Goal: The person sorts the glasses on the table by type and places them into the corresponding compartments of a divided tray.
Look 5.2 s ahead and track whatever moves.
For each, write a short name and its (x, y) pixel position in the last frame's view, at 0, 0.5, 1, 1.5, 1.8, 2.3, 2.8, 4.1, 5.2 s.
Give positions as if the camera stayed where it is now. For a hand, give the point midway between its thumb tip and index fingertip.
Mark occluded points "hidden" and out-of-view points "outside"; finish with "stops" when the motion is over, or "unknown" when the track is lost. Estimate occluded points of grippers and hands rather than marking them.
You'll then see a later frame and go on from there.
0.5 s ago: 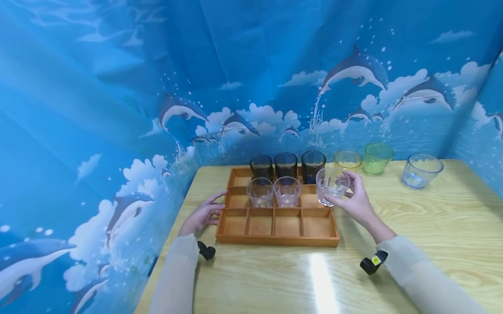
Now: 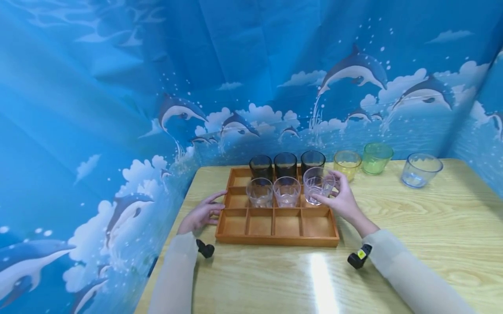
yellow glass: (347, 165) (347, 165) (347, 165) (347, 165) (347, 165) (347, 165) (347, 165) (348, 167) (354, 183)
right hand: (321, 183) (318, 187) (320, 192) (328, 193) (333, 193) (350, 177) (355, 167) (350, 161) (355, 178)

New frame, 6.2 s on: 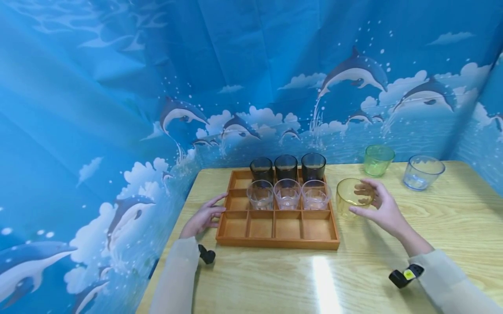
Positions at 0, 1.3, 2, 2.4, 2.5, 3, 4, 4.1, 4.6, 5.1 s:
yellow glass: (354, 197) (294, 209) (261, 214) (258, 217) stops
right hand: (356, 193) (293, 207) (261, 213) (257, 215) (258, 215) (261, 216) (280, 217) (283, 217) (303, 216) (329, 208)

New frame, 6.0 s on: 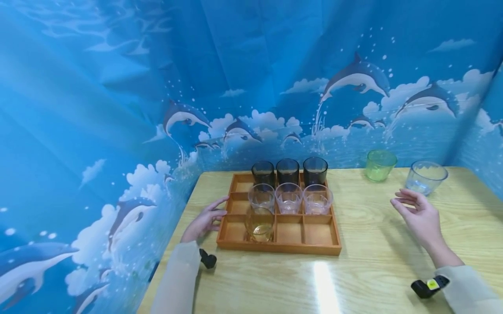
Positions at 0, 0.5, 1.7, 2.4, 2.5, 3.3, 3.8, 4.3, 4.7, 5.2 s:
blue glass: (425, 178) (425, 178) (425, 178) (424, 180) (422, 182) (413, 190) (397, 195) (381, 200) (365, 207) (345, 213)
right hand: (396, 196) (434, 190) (439, 170) (431, 175) (430, 175) (418, 183) (401, 189) (383, 196) (369, 203) (348, 209)

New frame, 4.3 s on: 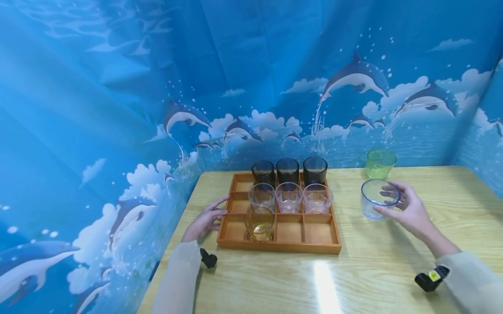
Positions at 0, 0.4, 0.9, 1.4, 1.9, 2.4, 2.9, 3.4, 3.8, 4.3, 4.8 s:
blue glass: (380, 199) (364, 206) (344, 211) (317, 215) (295, 218) (291, 221) stops
right hand: (383, 195) (368, 203) (347, 208) (321, 212) (300, 215) (295, 218) (294, 221) (299, 220) (310, 217) (332, 212) (346, 206)

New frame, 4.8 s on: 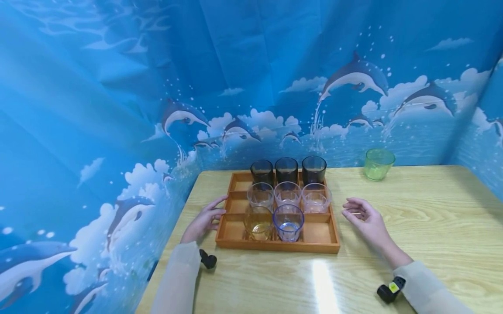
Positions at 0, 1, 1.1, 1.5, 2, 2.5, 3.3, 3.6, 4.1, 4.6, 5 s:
green glass: (378, 164) (378, 164) (378, 164) (378, 164) (378, 164) (378, 164) (378, 163) (378, 162) (376, 165) (375, 168) (370, 176)
right hand: (345, 206) (380, 184) (383, 182) (392, 174) (394, 166) (388, 163) (383, 157) (382, 156) (381, 157) (380, 162) (374, 170)

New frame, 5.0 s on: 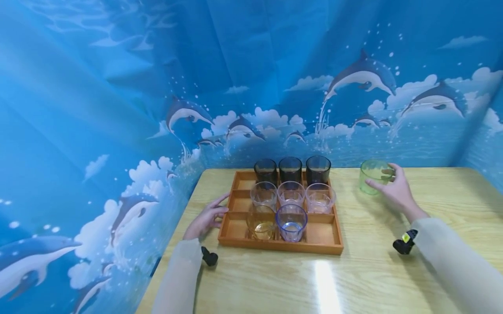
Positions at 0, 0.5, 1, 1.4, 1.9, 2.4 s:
green glass: (376, 177) (367, 187) (359, 196) (354, 201) (337, 212) (327, 220)
right hand: (380, 171) (370, 181) (362, 191) (358, 197) (341, 210) (331, 218)

